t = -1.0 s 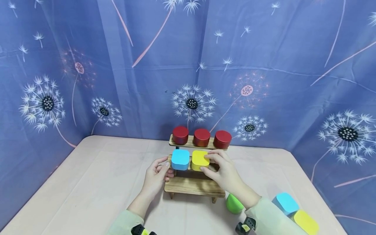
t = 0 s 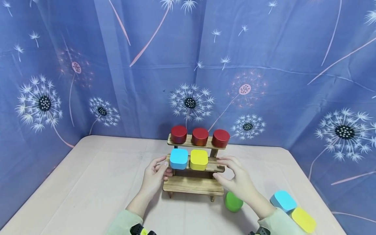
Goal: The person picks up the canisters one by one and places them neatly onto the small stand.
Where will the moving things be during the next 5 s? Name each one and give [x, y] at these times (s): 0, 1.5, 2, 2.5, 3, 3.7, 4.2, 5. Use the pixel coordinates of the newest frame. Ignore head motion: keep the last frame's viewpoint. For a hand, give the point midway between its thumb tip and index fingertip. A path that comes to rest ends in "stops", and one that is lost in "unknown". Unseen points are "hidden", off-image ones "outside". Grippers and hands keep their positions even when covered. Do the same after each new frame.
blue square canister: [283, 202] [283, 202] [283, 202] [282, 201] [282, 202] [280, 197] [272, 189] [254, 178]
right hand: [218, 169] [256, 183] [270, 186] [280, 192] [283, 196] [281, 191] [274, 184] [255, 174]

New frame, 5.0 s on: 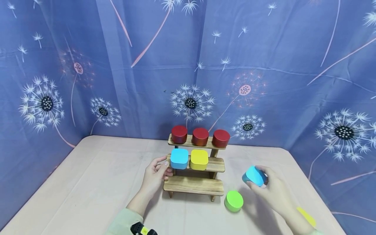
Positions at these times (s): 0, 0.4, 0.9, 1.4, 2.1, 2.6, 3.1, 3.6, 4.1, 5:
blue square canister: [254, 177] [245, 173] [235, 168] [228, 167] [221, 164] stops
right hand: [255, 174] [246, 170] [237, 167] [230, 166] [224, 164] [225, 164] [227, 165] [232, 176] [236, 186] [237, 193]

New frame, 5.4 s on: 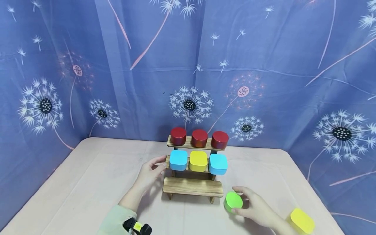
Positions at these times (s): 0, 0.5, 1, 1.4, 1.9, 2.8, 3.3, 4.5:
green round canister: [233, 202] [232, 201] [232, 198] [231, 197] [221, 195] [199, 192] [186, 190] [181, 186]
right hand: [234, 198] [233, 198] [233, 196] [231, 194] [221, 193] [199, 191] [187, 189] [186, 187]

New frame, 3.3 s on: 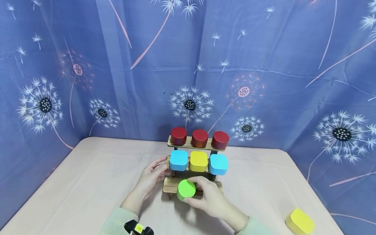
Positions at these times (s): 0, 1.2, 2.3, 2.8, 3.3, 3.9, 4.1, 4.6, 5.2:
right hand: [188, 189] [187, 187] [225, 193] [241, 195] [254, 196] [272, 195] [279, 196] [297, 206] [296, 212]

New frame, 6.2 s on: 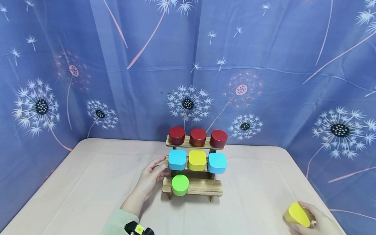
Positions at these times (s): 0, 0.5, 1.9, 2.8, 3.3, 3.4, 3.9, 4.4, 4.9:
yellow square canister: [297, 215] [289, 209] [260, 199] [242, 194] [232, 193] [231, 192] [224, 192] [215, 192] [207, 193]
right hand: [297, 212] [289, 208] [259, 198] [243, 195] [235, 193] [233, 193] [225, 192] [216, 193] [209, 194]

